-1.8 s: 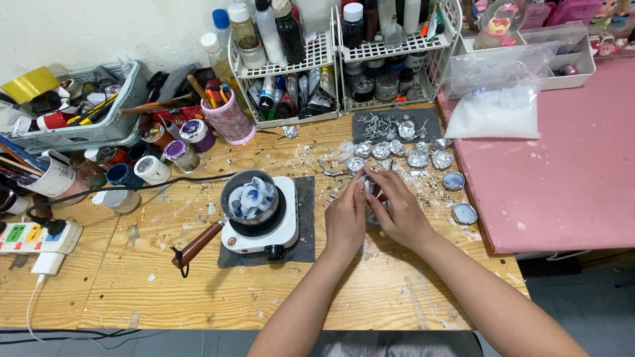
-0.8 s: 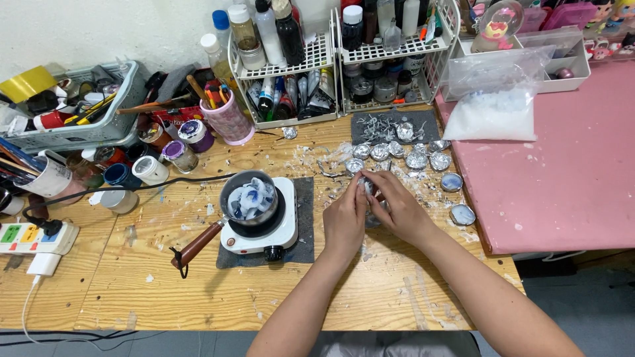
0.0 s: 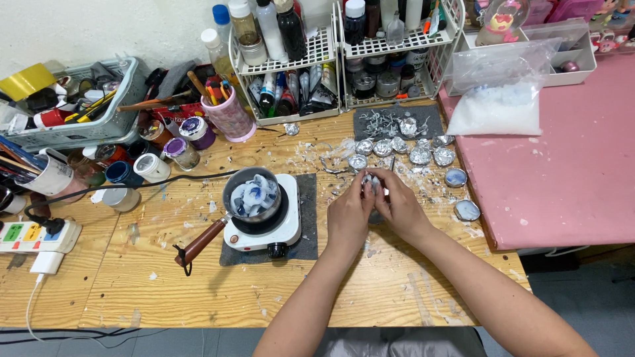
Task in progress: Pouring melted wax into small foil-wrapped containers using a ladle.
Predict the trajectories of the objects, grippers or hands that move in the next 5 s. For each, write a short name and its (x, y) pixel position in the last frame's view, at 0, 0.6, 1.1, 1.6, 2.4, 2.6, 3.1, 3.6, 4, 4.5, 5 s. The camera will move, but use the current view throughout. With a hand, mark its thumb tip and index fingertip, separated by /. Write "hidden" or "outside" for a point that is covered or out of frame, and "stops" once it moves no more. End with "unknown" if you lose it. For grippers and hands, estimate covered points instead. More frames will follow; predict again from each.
small crumpled foil cup: (370, 182) (366, 177) (368, 179) (359, 176) (365, 181) (366, 183) (370, 186) (369, 195) (368, 195) (369, 197) (371, 186)
pale blue wax disc: hidden (367, 176) (371, 179) (368, 185) (238, 201) stops
left hand: (372, 188)/(363, 173) (369, 183)/(365, 164) (364, 181)/(364, 165) (350, 175)/(361, 171) (355, 176)/(354, 161) (353, 172)/(357, 173) (363, 179)/(364, 172) (362, 191)/(362, 184) (363, 192)/(364, 187) (364, 194)/(364, 188) (363, 187)/(359, 173)
right hand: (374, 189)/(371, 170) (372, 190)/(370, 167) (376, 189)/(372, 175) (379, 184)/(377, 171) (265, 186)/(258, 172) (286, 163)/(281, 151) (375, 183)/(373, 170) (372, 187)/(368, 180) (373, 190)/(369, 181) (374, 190)/(369, 182) (378, 183)/(377, 179)

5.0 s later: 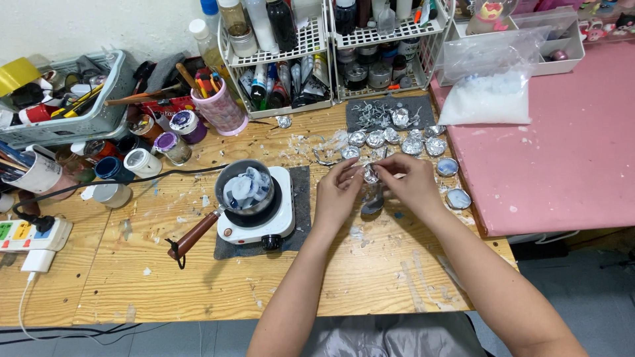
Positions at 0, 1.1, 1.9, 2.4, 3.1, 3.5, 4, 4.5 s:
small crumpled foil cup: (371, 175) hidden (356, 176) stops
foil cup filled with pale blue wax: (457, 198) (457, 198) (387, 180) (347, 169) (337, 166) (326, 164) (338, 164) (325, 170)
metal spoon: (377, 188) (377, 188) (377, 188) (378, 184) (382, 186) (408, 151) (436, 146) (371, 187)
left hand: (362, 175)/(359, 161) (376, 188)/(373, 176) (382, 184)/(380, 173) (332, 167)/(349, 157) (323, 164)/(338, 153) (312, 166)/(322, 152) (324, 165)/(336, 151) (311, 170)/(324, 155)
right hand: (378, 171)/(377, 166) (453, 150)/(461, 141) (389, 196)/(387, 172) (387, 197)/(377, 179) (389, 197)/(386, 189) (411, 164)/(404, 148) (443, 129)/(424, 151) (369, 200)/(368, 189)

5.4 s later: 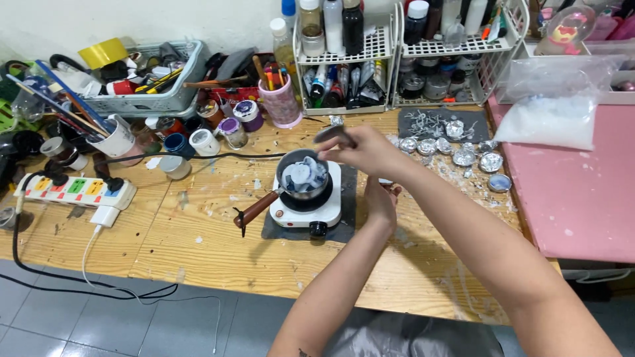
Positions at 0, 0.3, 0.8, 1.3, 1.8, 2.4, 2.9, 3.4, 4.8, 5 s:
foil cup filled with pale blue wax: (386, 180) (389, 176) (409, 170) (418, 174) (419, 172) (418, 175) (408, 166) (416, 169) (397, 173) (402, 172)
metal spoon: (339, 137) (343, 127) (467, 165) (454, 176) (460, 175) (459, 174) (465, 174) (440, 194) (401, 130) (476, 168)
left hand: (374, 169)/(386, 167) (375, 168)/(388, 165) (396, 167)/(408, 157) (408, 170)/(414, 157) (409, 169)/(416, 160) (410, 168)/(418, 159) (396, 163)/(405, 156) (404, 166)/(415, 159) (386, 168)/(402, 169) (389, 168)/(404, 161)
right hand: (323, 156)/(321, 150) (332, 139)/(327, 141) (443, 163)/(441, 159) (426, 182)/(428, 169) (430, 177)/(429, 168) (432, 177)/(428, 170) (444, 169)/(440, 166) (428, 189)/(420, 176) (394, 136)/(377, 145) (476, 151)/(449, 162)

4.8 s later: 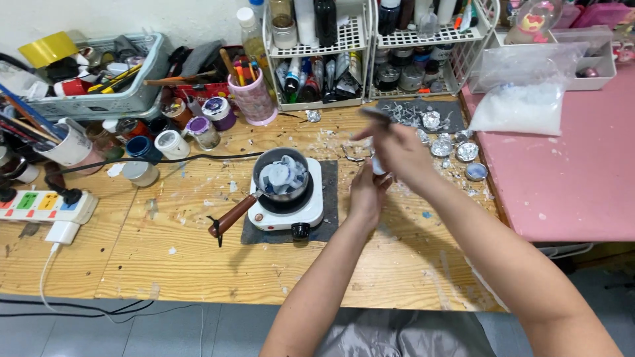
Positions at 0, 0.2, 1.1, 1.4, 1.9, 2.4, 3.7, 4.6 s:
foil cup filled with pale blue wax: (378, 166) (383, 164) (385, 167) (385, 162) stops
metal spoon: (381, 122) (456, 158) (422, 197) (417, 199) (440, 173) (460, 167) (451, 165) (432, 184)
left hand: (367, 161)/(383, 161) (370, 161)/(385, 154) (380, 166)/(379, 156) (383, 161)/(386, 150) (382, 159)/(387, 148) stops
right hand: (374, 128)/(357, 138) (456, 141)/(430, 153) (408, 182)/(408, 171) (405, 184)/(407, 173) (421, 166)/(417, 169) (440, 159)/(433, 162) (435, 157)/(427, 161) (414, 174)/(409, 171)

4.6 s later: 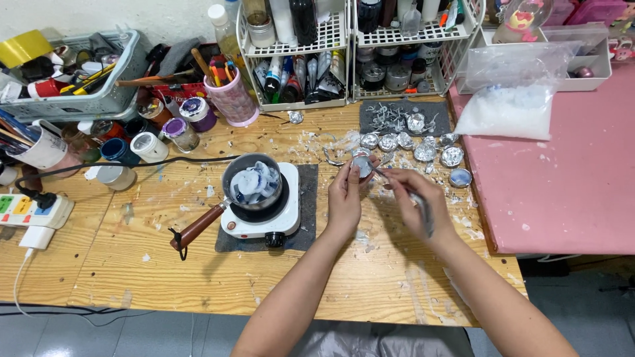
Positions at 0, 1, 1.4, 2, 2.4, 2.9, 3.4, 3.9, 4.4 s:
metal spoon: (409, 193) (427, 176) (423, 176) (413, 191) (424, 183) (428, 179) (427, 183) (431, 175) (430, 179)
right hand: (390, 183)/(386, 179) (411, 167)/(405, 172) (409, 166)/(402, 171) (394, 180)/(390, 174) (409, 172)/(400, 172) (409, 170)/(403, 172) (404, 178)/(400, 175) (416, 166)/(411, 171) (416, 170)/(408, 172)

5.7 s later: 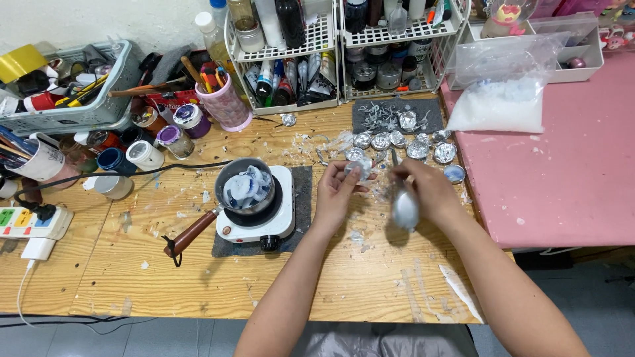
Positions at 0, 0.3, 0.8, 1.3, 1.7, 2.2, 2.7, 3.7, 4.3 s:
metal spoon: (401, 190) (441, 175) (410, 198) (392, 206) (402, 203) (419, 180) (428, 179) (327, 216) (430, 172)
left hand: (357, 168)/(359, 167) (353, 166)/(355, 160) (352, 168)/(350, 156) (355, 170)/(353, 164) (355, 171)/(354, 165) (350, 169)/(353, 162) (351, 166)/(352, 158) (377, 189)/(374, 178) (360, 166)/(361, 155)
right hand: (398, 185)/(396, 175) (429, 164)/(416, 170) (393, 185)/(387, 178) (377, 195)/(375, 182) (382, 188)/(377, 180) (398, 172)/(389, 172) (407, 168)/(397, 170) (322, 206)/(297, 206) (406, 158)/(402, 148)

